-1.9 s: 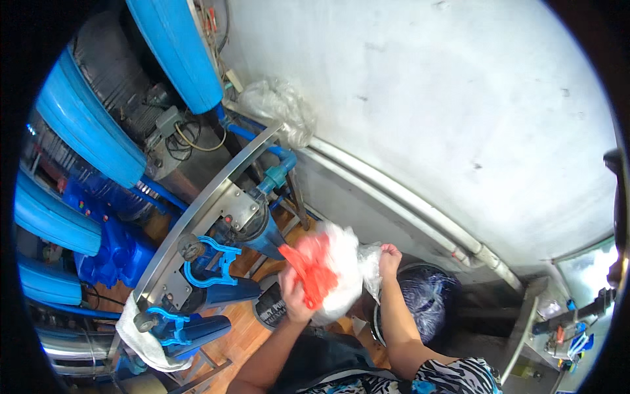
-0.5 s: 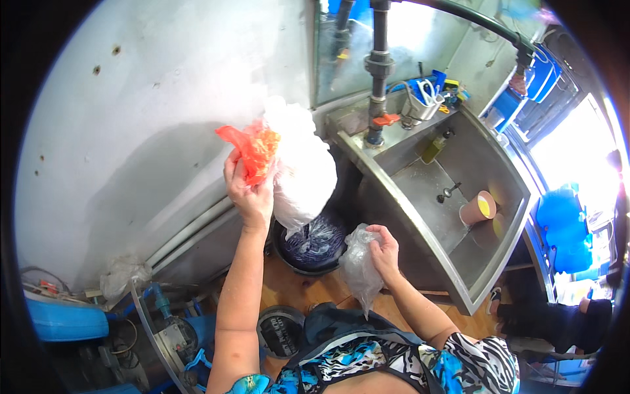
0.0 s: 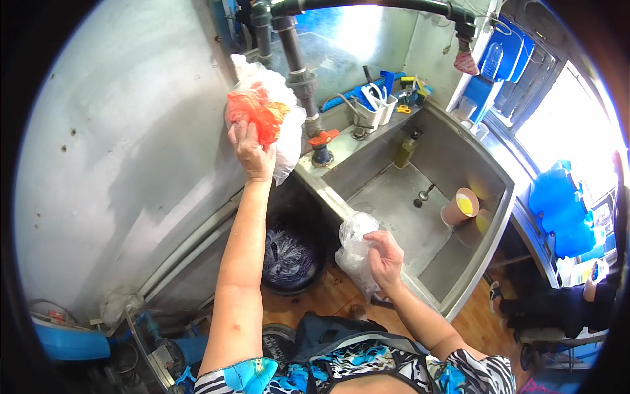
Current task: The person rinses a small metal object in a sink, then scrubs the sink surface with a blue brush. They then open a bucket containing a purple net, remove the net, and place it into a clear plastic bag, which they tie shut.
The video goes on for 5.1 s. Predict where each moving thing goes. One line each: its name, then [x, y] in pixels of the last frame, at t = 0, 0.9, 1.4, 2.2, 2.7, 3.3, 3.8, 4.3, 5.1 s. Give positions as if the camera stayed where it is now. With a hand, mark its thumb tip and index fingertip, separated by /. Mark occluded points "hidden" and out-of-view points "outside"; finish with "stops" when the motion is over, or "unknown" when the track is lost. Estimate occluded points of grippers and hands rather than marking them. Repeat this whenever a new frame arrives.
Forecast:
bundle of red and white plastic bags: [266, 116] [288, 138] [287, 130] stops
empty clear plastic bag: [357, 252] [360, 240] [359, 221] [259, 273] [273, 271] [230, 284] [230, 279] [245, 290] [248, 319]
left hand: [265, 131]/[257, 120] [297, 120]/[288, 115] [341, 179]/[315, 152] [204, 286]/[214, 272] [213, 284]/[223, 281] [198, 285]/[212, 269] [179, 318]/[207, 301] [218, 308]/[198, 286] [224, 364]/[213, 347]
right hand: [376, 250]/[368, 238] [363, 203]/[357, 187] [388, 194]/[385, 181] [314, 239]/[292, 218] [282, 238]/[280, 235] [256, 283]/[259, 231] [267, 238]/[264, 238] [283, 297]/[261, 284] [292, 289]/[276, 285]

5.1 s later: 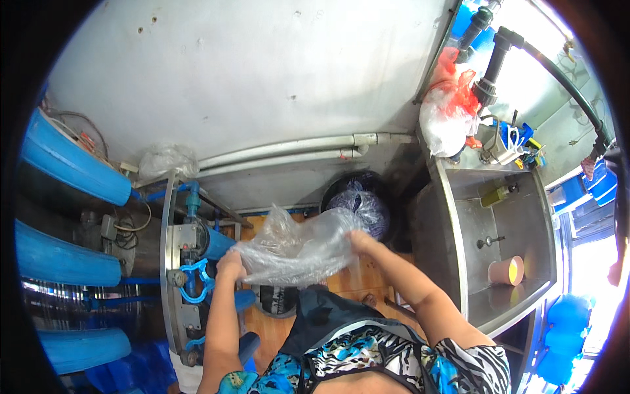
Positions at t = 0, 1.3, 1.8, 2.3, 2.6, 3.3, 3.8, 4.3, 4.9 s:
empty clear plastic bag: [295, 248] [317, 238] [299, 244] [276, 237] [290, 252] [277, 252] [301, 258] [312, 258] [308, 252]
left hand: [241, 277]/[240, 255] [273, 280]/[252, 228] [237, 272]/[222, 231] [203, 237]/[190, 200] [228, 265]/[238, 249] [218, 253]/[199, 224] [245, 272]/[244, 249] [258, 243]/[250, 228] [251, 264]/[239, 215]
right hand: [354, 246]/[340, 233] [327, 261]/[312, 250] [345, 246]/[337, 237] [350, 239]/[324, 228] [352, 296]/[347, 288] [354, 289]/[348, 285] [360, 309]/[352, 301] [379, 257]/[372, 249] [357, 264]/[366, 254]

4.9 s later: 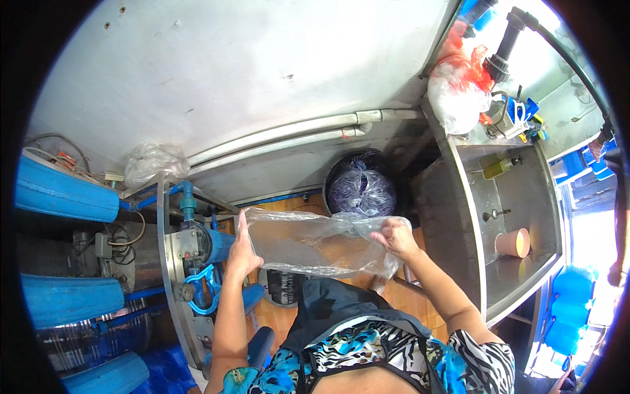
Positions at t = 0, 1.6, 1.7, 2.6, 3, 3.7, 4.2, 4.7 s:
empty clear plastic bag: [320, 243] [313, 239] [312, 238] [303, 220] [302, 224] [313, 282] [306, 266] [302, 258]
left hand: [261, 263]/[241, 213] [298, 215]/[290, 211] [292, 214]/[286, 214] [267, 214]/[269, 211] [251, 246]/[248, 226] [263, 290]/[265, 276] [285, 288]/[287, 274] [293, 279]/[294, 263]
right hand: [372, 250]/[379, 238] [328, 170]/[328, 173] [326, 175]/[327, 176] [322, 210]/[323, 193] [326, 184]/[321, 153] [367, 229]/[367, 228] [361, 163]/[368, 151] [354, 184]/[355, 168]

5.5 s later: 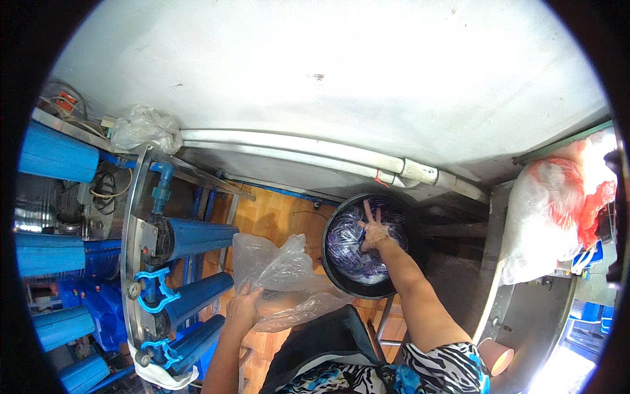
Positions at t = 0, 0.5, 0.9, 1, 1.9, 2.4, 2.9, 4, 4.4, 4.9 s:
empty clear plastic bag: [281, 281] [282, 290] [284, 294] [292, 295] [340, 298] [337, 294] [332, 286] [250, 304] [255, 315] [301, 333]
tied bag full of purple plastic scraps: [364, 244] [365, 250] [361, 261] [360, 262] [354, 276] [334, 296] [325, 359] outside outside outside
left hand: [252, 307]/[261, 289] [255, 317]/[259, 297] [264, 318]/[263, 298] [274, 315]/[271, 296] [344, 272]/[340, 275] [338, 274]/[335, 274] [332, 282]/[333, 272] [251, 317]/[259, 296] [273, 346]/[295, 326] [290, 349]/[311, 336]
right hand: [366, 252]/[359, 224] [370, 239]/[371, 228] [377, 248]/[378, 236] [380, 243]/[382, 232] [392, 257]/[397, 247] [398, 267]/[400, 259] [452, 292]/[457, 281] outside outside outside

